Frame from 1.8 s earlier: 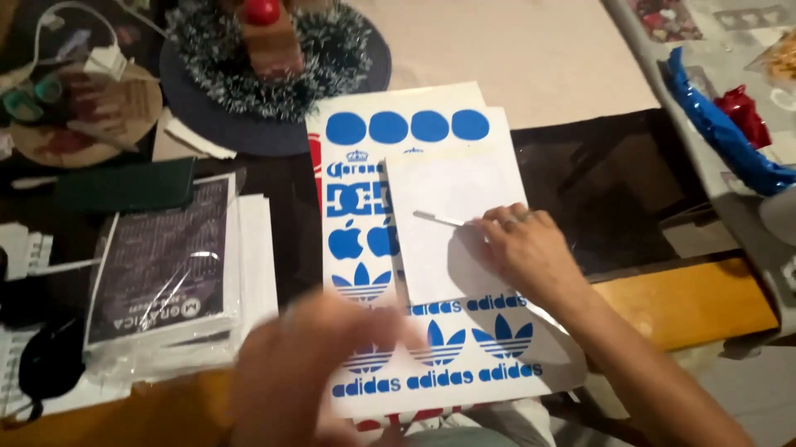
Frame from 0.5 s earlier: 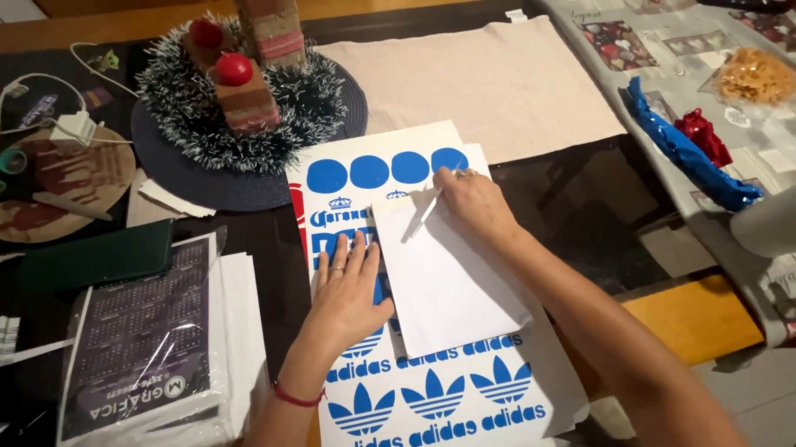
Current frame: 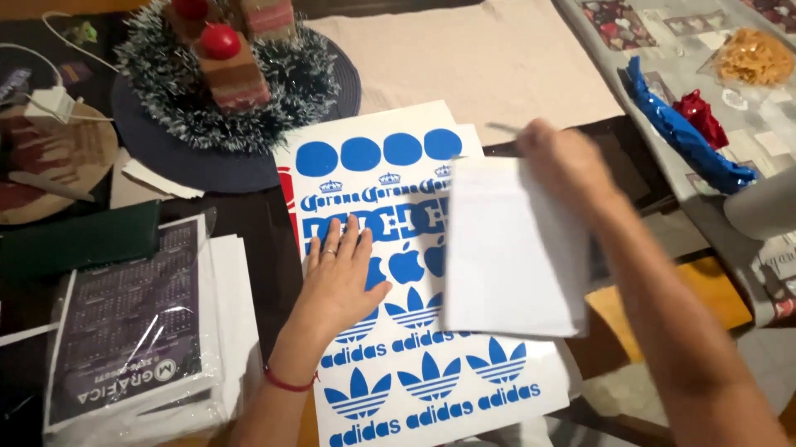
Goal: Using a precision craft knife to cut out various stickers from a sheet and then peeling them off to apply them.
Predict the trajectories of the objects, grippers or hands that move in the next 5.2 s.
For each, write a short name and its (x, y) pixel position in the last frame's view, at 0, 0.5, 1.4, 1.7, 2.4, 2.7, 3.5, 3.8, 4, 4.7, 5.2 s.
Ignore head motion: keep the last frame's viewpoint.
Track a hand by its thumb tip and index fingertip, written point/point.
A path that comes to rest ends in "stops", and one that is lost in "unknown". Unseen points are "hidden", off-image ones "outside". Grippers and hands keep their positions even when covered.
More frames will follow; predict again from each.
silver craft knife: (514, 130) (626, 151) (509, 207) (500, 215) (477, 189) (526, 158) (510, 184) (498, 195) (488, 202) stops
white paper pad: (517, 246) (625, 248) stops
blue logo sticker sheet: (400, 267) (400, 267) (425, 314) (422, 320) (416, 349) (423, 337) (427, 330) (430, 338) (435, 337) (425, 346) (433, 355)
red logo sticker sheet: (286, 189) (286, 189) (303, 228) (297, 230) (373, 193) (386, 185) hidden hidden hidden hidden (400, 180)
left hand: (388, 285)/(368, 233) (383, 324)/(372, 249) (413, 319)/(392, 251) (402, 288)/(366, 230) (393, 285)/(349, 225) (393, 282)/(351, 222) outside/(519, 373) outside/(536, 404) outside/(527, 426) (438, 281)/(424, 239) (375, 205)/(364, 193)
right hand: (523, 145)/(526, 144) (633, 155)/(629, 158) (498, 198)/(503, 193) (492, 208)/(491, 198) (466, 178)/(466, 172) (508, 151)/(484, 153) (492, 169)/(483, 168) (486, 189)/(478, 176) (474, 212)/(476, 177) stops

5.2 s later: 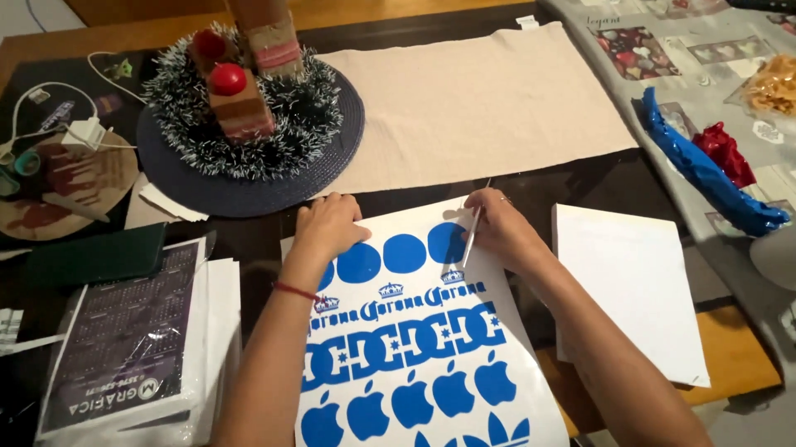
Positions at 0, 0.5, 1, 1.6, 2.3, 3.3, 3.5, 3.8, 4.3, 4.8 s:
silver craft knife: (474, 230) (497, 208) (505, 198) (543, 185) (543, 179) (543, 189) (541, 189) (537, 190) (537, 190) (546, 179)
blue logo sticker sheet: (405, 390) (407, 349) (419, 309) (432, 323) (435, 314) (433, 321) stops
red logo sticker sheet: (392, 207) (410, 172) (417, 147) (436, 135) stops
left hand: (366, 231)/(357, 218) (363, 167)/(366, 156) (405, 92)/(401, 65) (453, 168)/(460, 161) (447, 166)/(453, 153) (438, 173)/(446, 159) (438, 175)/(447, 160) (441, 177)/(450, 160) (440, 180)/(449, 163) (434, 177)/(443, 161)
right hand: (464, 240)/(466, 209) (484, 201)/(494, 178) (494, 189)/(503, 165) (508, 174)/(521, 160) (513, 168)/(524, 160) (509, 177)/(519, 168) (507, 177)/(517, 170) (505, 178)/(515, 171) (501, 177)/(512, 171) (510, 175)/(511, 177)

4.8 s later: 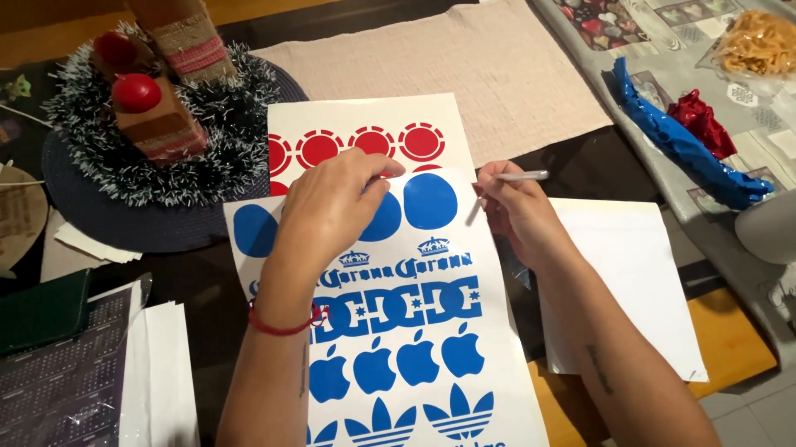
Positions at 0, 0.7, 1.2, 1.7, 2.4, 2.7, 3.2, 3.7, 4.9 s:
silver craft knife: (512, 176) (526, 192) (527, 195) (529, 193) (548, 197) (531, 200) (521, 179) (509, 183) (506, 190)
left hand: (384, 187)/(394, 166) (407, 197)/(416, 170) (415, 206)/(435, 168) (416, 198)/(437, 164) (418, 205)/(437, 173) (419, 203)/(440, 167) (413, 209)/(430, 179) (440, 227)/(432, 195) (446, 240)/(432, 203)
right hand: (472, 175)/(474, 177) (466, 185)/(476, 169) (463, 186)/(474, 172) (463, 184)/(472, 170) (524, 167)/(505, 188) (492, 190)/(487, 192) (501, 164)/(495, 178) (498, 159)/(493, 179) (502, 183)/(500, 194)

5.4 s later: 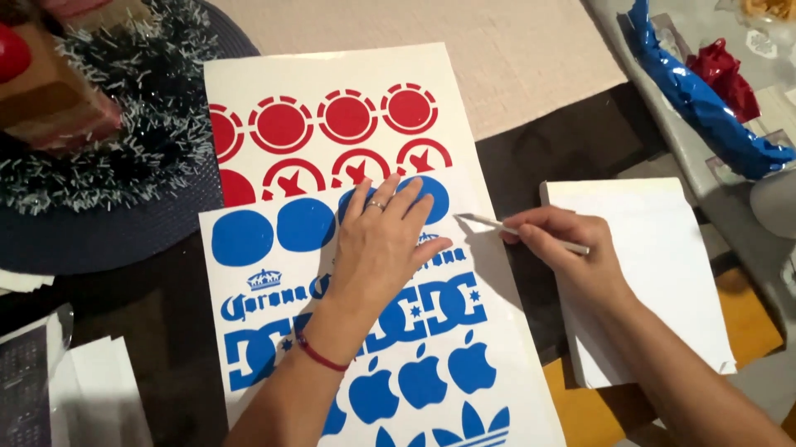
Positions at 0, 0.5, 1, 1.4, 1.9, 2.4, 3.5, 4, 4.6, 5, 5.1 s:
silver craft knife: (522, 232) (514, 235) (512, 233) (512, 233) (511, 233) (512, 232) (507, 233) (516, 234) (526, 216) (519, 151) (529, 152)
left hand: (449, 239)/(432, 200) (448, 239)/(434, 203) (447, 240)/(433, 204) (448, 240)/(433, 205) (449, 240)/(433, 206) (448, 241)/(434, 208) (439, 219)/(434, 203) (430, 209)/(430, 200) (423, 208)/(425, 208) stops
right hand: (514, 225)/(501, 222) (510, 229)/(497, 217) (507, 228)/(494, 217) (509, 227)/(494, 216) (505, 227)/(490, 217) (505, 227)/(488, 216) (499, 235)/(484, 218) (506, 225)/(488, 217) (522, 212)/(503, 203) (485, 149)/(492, 173) (493, 167)/(495, 175)

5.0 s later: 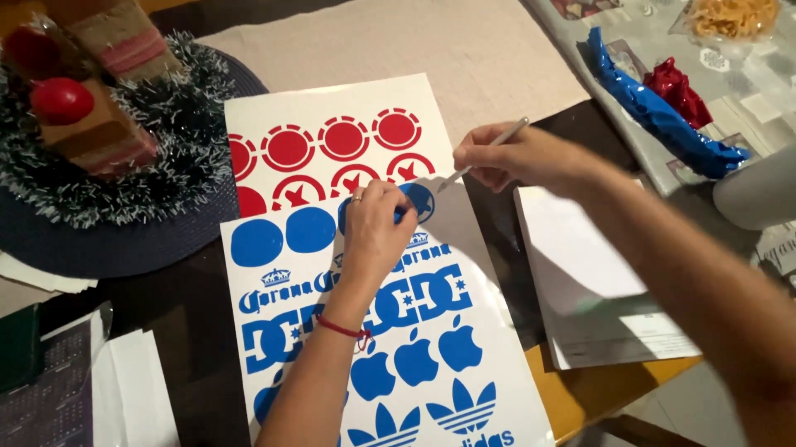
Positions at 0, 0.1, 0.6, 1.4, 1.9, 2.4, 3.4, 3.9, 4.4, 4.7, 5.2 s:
left hand: (411, 213)/(411, 212) (411, 215)/(410, 212) (427, 218)/(416, 215) (415, 213)/(417, 213) (410, 211)/(411, 206) (405, 209)/(409, 198) (416, 201)/(416, 195) (423, 202)/(416, 199) (417, 206)/(415, 206) (415, 202)/(413, 204) (442, 202)/(418, 202)
right hand: (454, 154)/(463, 174) (460, 166)/(466, 176) (476, 128)/(456, 156) (465, 148)/(465, 178) (459, 148)/(462, 177) (457, 147)/(461, 176) (459, 145)/(457, 171) stops

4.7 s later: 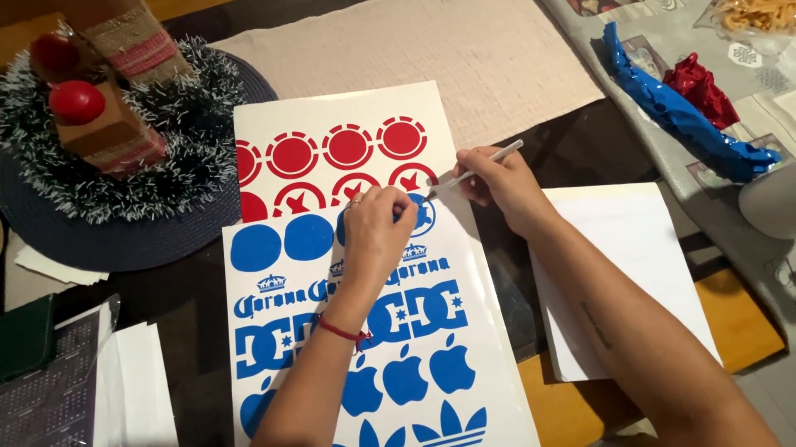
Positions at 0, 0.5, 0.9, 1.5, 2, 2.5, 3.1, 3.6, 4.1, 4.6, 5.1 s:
silver craft knife: (474, 170) (474, 170) (476, 168) (475, 169) (475, 169) (475, 170) (476, 169) (467, 179) (461, 190) stops
left hand: (412, 205)/(410, 207) (438, 206)/(415, 206) (415, 204)/(414, 206) (410, 206)/(412, 208) (405, 206)/(406, 206) (397, 211)/(398, 212) (394, 213)/(397, 213) (393, 213)/(396, 210) (392, 213)/(396, 210) (389, 209)/(388, 206) (382, 207)/(380, 203)
right hand: (455, 149)/(450, 175) (455, 150)/(453, 172) (459, 147)/(455, 171) (457, 152)/(454, 173) (457, 153)/(452, 173) (457, 155)/(452, 174) (458, 153)/(453, 173) (447, 175)/(436, 177) (435, 184)/(428, 192) (433, 188)/(427, 194) (431, 191)/(427, 197)

